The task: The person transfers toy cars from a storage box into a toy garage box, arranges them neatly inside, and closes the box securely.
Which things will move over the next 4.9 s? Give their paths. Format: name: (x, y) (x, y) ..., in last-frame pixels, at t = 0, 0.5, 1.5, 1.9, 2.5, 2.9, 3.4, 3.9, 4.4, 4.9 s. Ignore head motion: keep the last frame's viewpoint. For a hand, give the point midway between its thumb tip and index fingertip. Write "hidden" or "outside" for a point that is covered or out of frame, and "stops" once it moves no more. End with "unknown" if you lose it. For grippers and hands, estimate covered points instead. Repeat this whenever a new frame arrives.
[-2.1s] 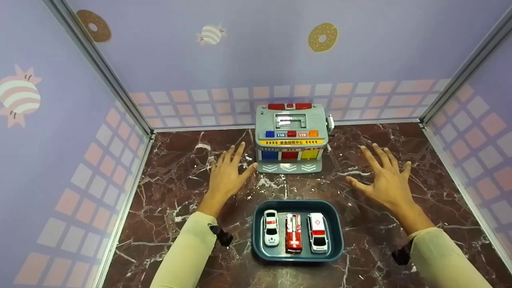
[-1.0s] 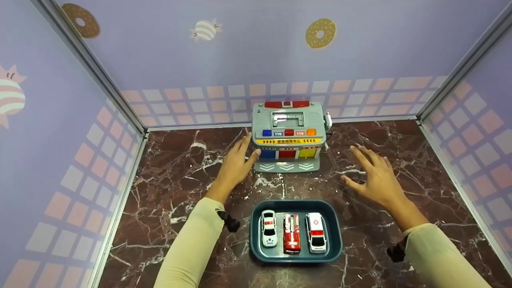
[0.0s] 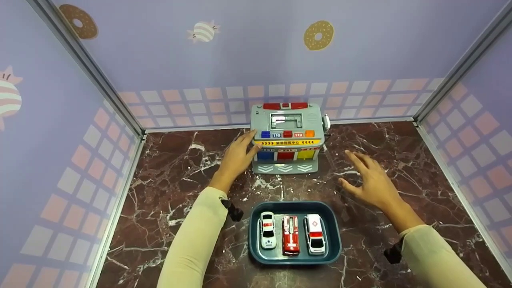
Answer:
right hand: (340, 162) (336, 159) (321, 144) (315, 141) (310, 137) stops

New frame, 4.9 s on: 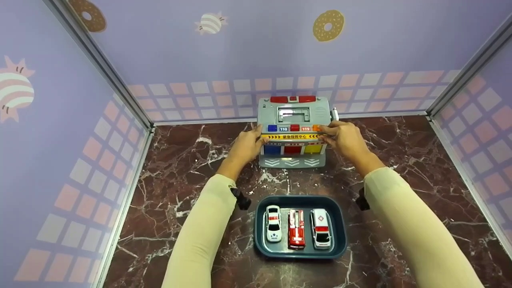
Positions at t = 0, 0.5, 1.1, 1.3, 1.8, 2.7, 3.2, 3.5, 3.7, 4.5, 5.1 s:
right hand: (315, 129) (315, 129) (315, 129) (315, 129) (316, 129) (315, 129) (316, 128) (316, 129) (316, 130) (323, 149) (322, 174)

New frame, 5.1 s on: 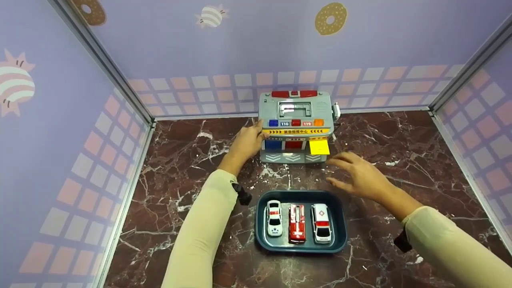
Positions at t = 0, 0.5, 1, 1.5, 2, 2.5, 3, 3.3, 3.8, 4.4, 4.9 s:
right hand: (324, 169) (320, 186) (315, 200) (314, 211) (313, 220) (312, 224) stops

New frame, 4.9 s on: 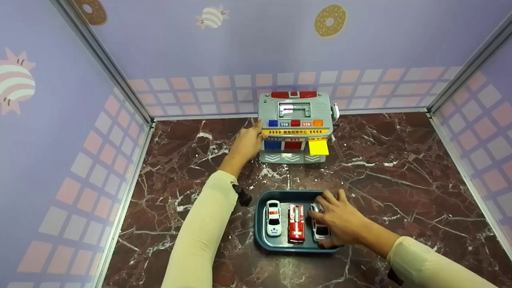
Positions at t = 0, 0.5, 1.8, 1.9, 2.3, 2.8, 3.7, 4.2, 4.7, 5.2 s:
white toy ambulance with red cross: (320, 222) (320, 218) (327, 197) (328, 195) (332, 190) (337, 184) (342, 177) (341, 176) (337, 174) (332, 174)
right hand: (310, 225) (309, 220) (316, 199) (318, 197) (321, 192) (326, 185) (331, 178) (331, 176) (329, 174) (323, 174)

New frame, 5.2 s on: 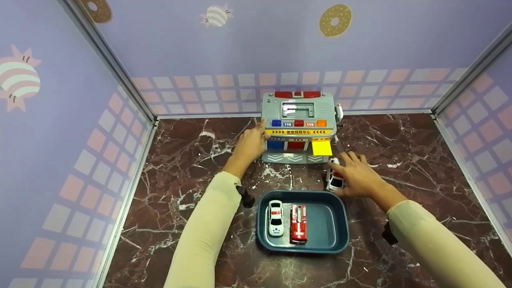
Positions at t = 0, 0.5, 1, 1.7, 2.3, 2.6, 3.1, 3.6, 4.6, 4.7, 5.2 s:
white toy ambulance with red cross: (335, 175) (327, 175) (322, 173) (319, 170) stops
right hand: (326, 175) (318, 176) (313, 174) (309, 172) (308, 171) (308, 171) (309, 169) (312, 168) (312, 168) (312, 168) (317, 169)

